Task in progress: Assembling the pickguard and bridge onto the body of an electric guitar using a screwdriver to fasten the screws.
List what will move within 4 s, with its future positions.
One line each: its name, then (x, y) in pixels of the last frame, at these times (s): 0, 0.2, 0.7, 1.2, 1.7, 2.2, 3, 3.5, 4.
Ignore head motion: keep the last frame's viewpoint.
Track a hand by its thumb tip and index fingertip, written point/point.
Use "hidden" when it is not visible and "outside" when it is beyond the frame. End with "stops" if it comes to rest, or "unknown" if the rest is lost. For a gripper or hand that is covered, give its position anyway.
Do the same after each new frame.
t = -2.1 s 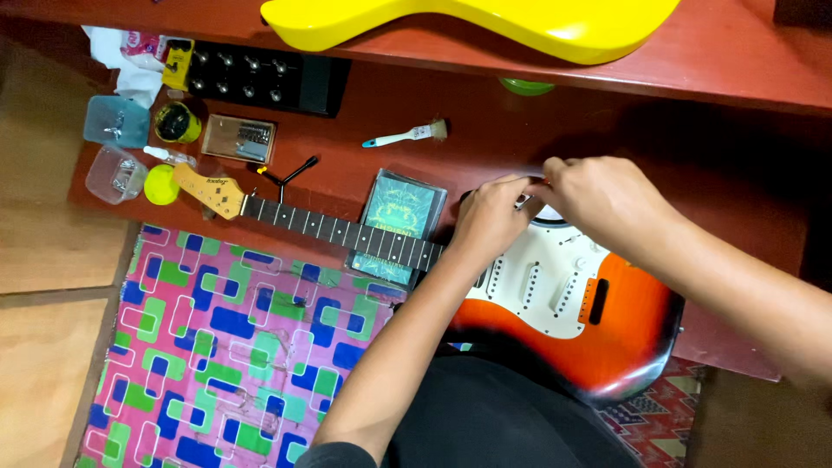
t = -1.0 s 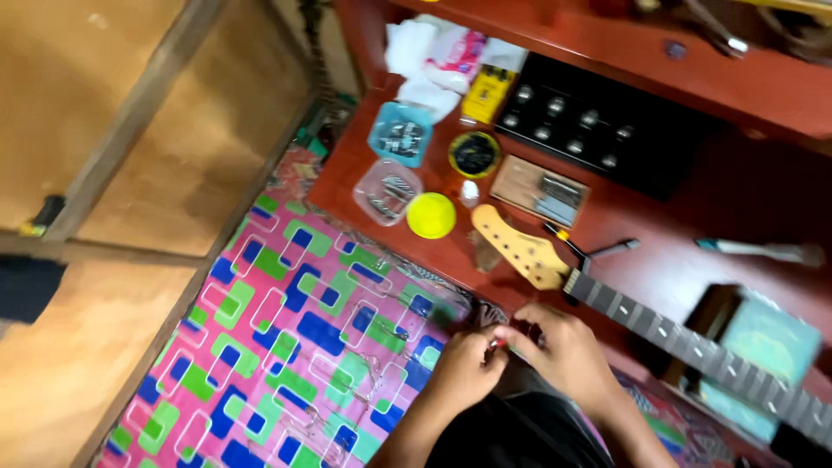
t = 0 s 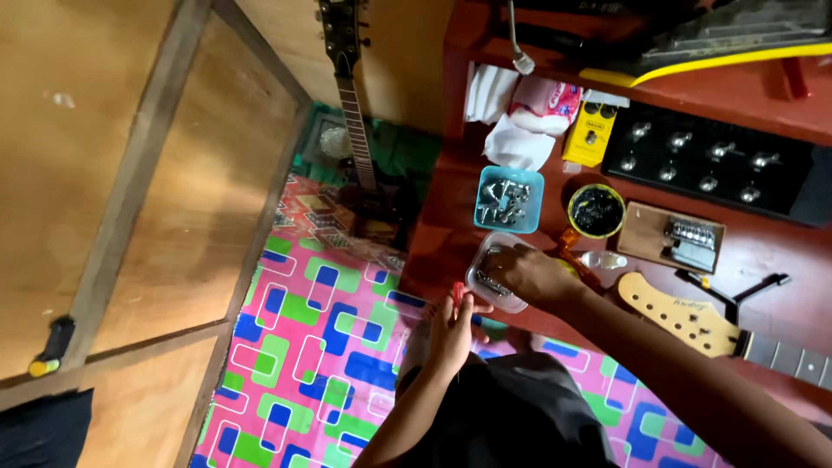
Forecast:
right hand: (492, 278)/(491, 280) (490, 280)/(505, 287) (491, 287)/(493, 283) (472, 277)/(486, 283) (479, 286)/(491, 293) (480, 284)/(481, 275) (489, 281)/(491, 277) (488, 278)/(488, 275) (525, 268)/(519, 264)

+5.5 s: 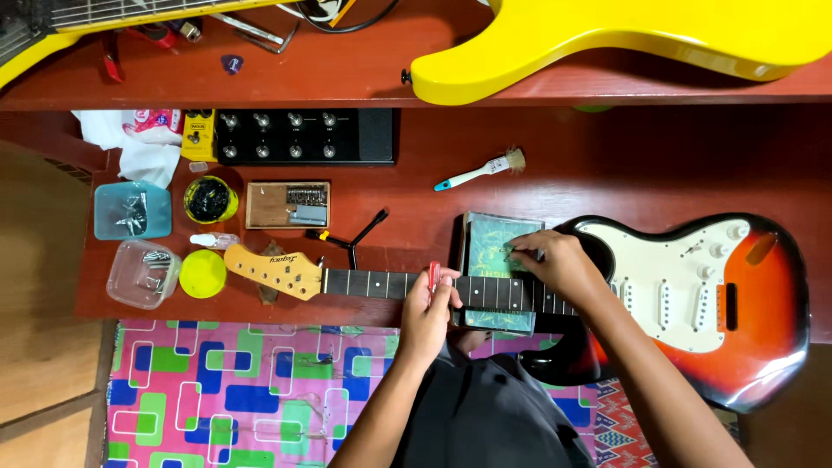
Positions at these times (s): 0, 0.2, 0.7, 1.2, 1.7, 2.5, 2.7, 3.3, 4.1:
red-handled screwdriver: (433, 278) (437, 279) (441, 280) (456, 286) (577, 315) (625, 355) (619, 350) (616, 346) (753, 368)
left hand: (447, 280)/(459, 276) (451, 279)/(463, 277) (453, 283)/(465, 283) (468, 289)/(479, 288) (591, 319)/(595, 321) (630, 352)/(631, 347) (627, 348)/(624, 342) (631, 352)/(621, 339) (651, 336)/(657, 329)
right hand: (513, 258)/(513, 248) (518, 262)/(517, 250) (515, 263)/(519, 250) (589, 282)/(598, 274) (765, 302)/(763, 299) (666, 343)/(680, 334) (659, 342)/(678, 333) (652, 335)/(670, 330) (763, 361)/(738, 359)

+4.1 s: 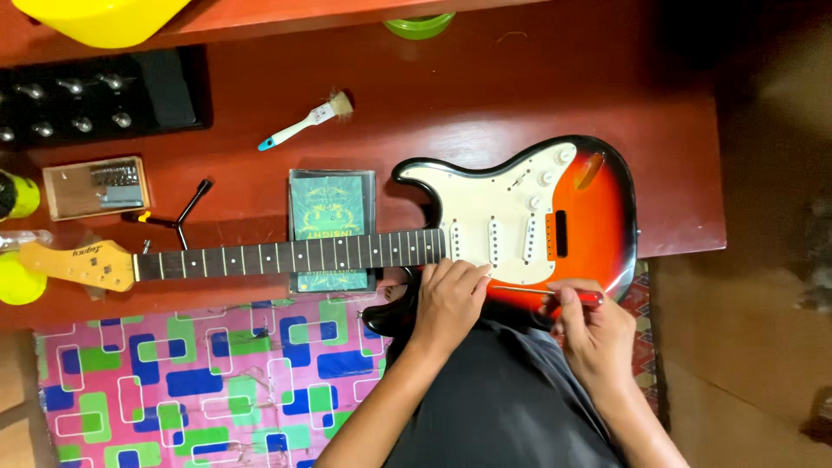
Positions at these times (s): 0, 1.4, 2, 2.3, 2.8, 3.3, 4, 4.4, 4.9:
red-handled screwdriver: (562, 295) (533, 299) (544, 276) (534, 264) (551, 291) (554, 295) (531, 302) (568, 262) (637, 251)
left hand: (485, 276)/(489, 268) (562, 301)/(559, 288) (547, 284)/(549, 269) (556, 281)/(551, 257) (542, 299)/(540, 274) (541, 298)/(554, 284) (338, 224)/(332, 215) (330, 224)/(334, 224) (491, 186)/(493, 180)
right hand: (567, 288)/(553, 288) (528, 279)/(541, 288) (522, 277)/(524, 270) (532, 265)/(535, 262) (563, 291)/(559, 287) (557, 314)/(549, 295) (538, 299)/(552, 312) (591, 248)/(596, 261) (674, 240)/(671, 246)

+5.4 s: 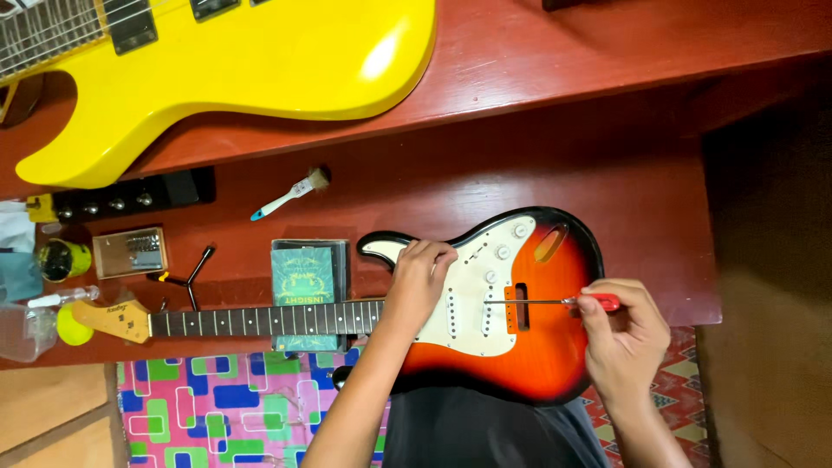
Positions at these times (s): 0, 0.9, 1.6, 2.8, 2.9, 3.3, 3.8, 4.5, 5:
red-handled screwdriver: (566, 302) (508, 258) (468, 264) (467, 242) (464, 251) (471, 242) (468, 246) (465, 256) (570, 282)
left hand: (452, 257)/(455, 255) (453, 262)/(451, 255) (432, 259)/(441, 255) (472, 254)/(474, 243) (469, 254)/(472, 239) (470, 260)/(463, 254) (468, 261)/(483, 250) (311, 274)/(327, 254) (317, 281)/(319, 281)
right hand: (584, 296)/(586, 292) (513, 259)/(525, 252) (462, 265)/(488, 275) (462, 252)/(484, 252) (468, 270)/(466, 248) (465, 255)/(488, 240) (495, 250)/(493, 254) (453, 259)/(477, 259) (555, 255)/(539, 292)

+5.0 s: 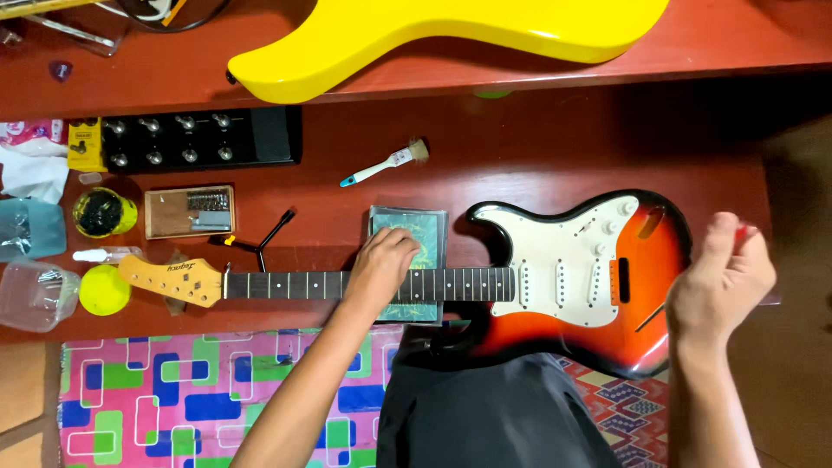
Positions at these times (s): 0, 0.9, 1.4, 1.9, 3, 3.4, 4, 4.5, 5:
red-handled screwdriver: (738, 239) (527, 285) (570, 309) (732, 285) (762, 236) (705, 194) (663, 207) (669, 208) (667, 196)
left hand: (417, 250)/(416, 252) (418, 272)/(422, 266) (508, 253)/(511, 249) (603, 211)/(604, 205) (593, 221)/(601, 216) (593, 217)/(602, 210) (589, 219)/(596, 211) (673, 203)/(684, 185) (701, 193)/(698, 180)
right hand: (722, 216)/(697, 252) (464, 311)/(480, 276) (529, 310)/(538, 274) (706, 275)/(699, 270) (749, 229)/(728, 218) (719, 183)/(692, 192) (681, 194)/(661, 203) (648, 212)/(650, 207) (660, 209)/(656, 205)

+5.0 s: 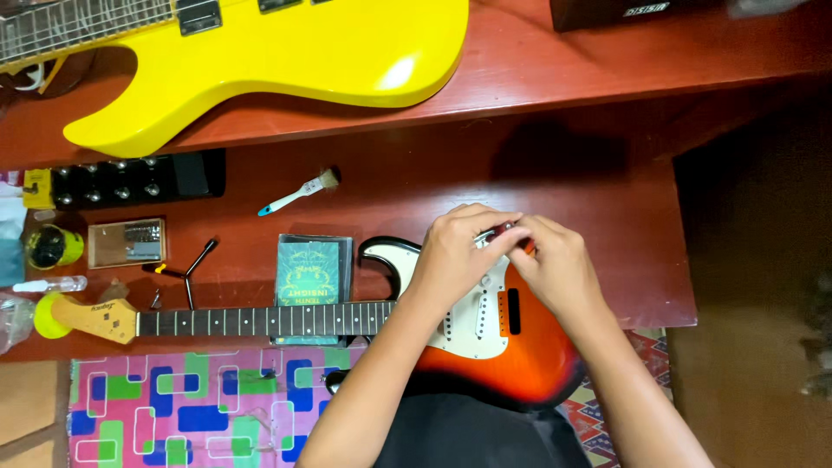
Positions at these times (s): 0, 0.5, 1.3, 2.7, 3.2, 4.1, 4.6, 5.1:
red-handled screwdriver: (507, 230) (516, 221) (499, 227) (246, 257) (257, 258) (241, 268) stops
sunburst electric guitar: (429, 317) (429, 317) (429, 317) (464, 307) (483, 303) (486, 318) stops
chrome guitar bridge: (143, 234) (143, 234) (143, 234) (143, 234) (143, 234) (145, 231) (106, 228) (341, 311)
left hand: (521, 230)/(521, 216) (501, 245)/(512, 213) (509, 237)/(515, 229) (248, 265)/(255, 247) (260, 265)/(266, 249) (123, 245)/(133, 233) (88, 233)/(100, 218) (244, 339)/(255, 336)
right hand: (515, 240)/(510, 236) (518, 221)/(535, 219) (513, 234)/(514, 226) (270, 355)/(260, 311) (270, 336)/(259, 300) (168, 251)/(169, 232) (126, 240)/(142, 231) (339, 320)/(364, 302)

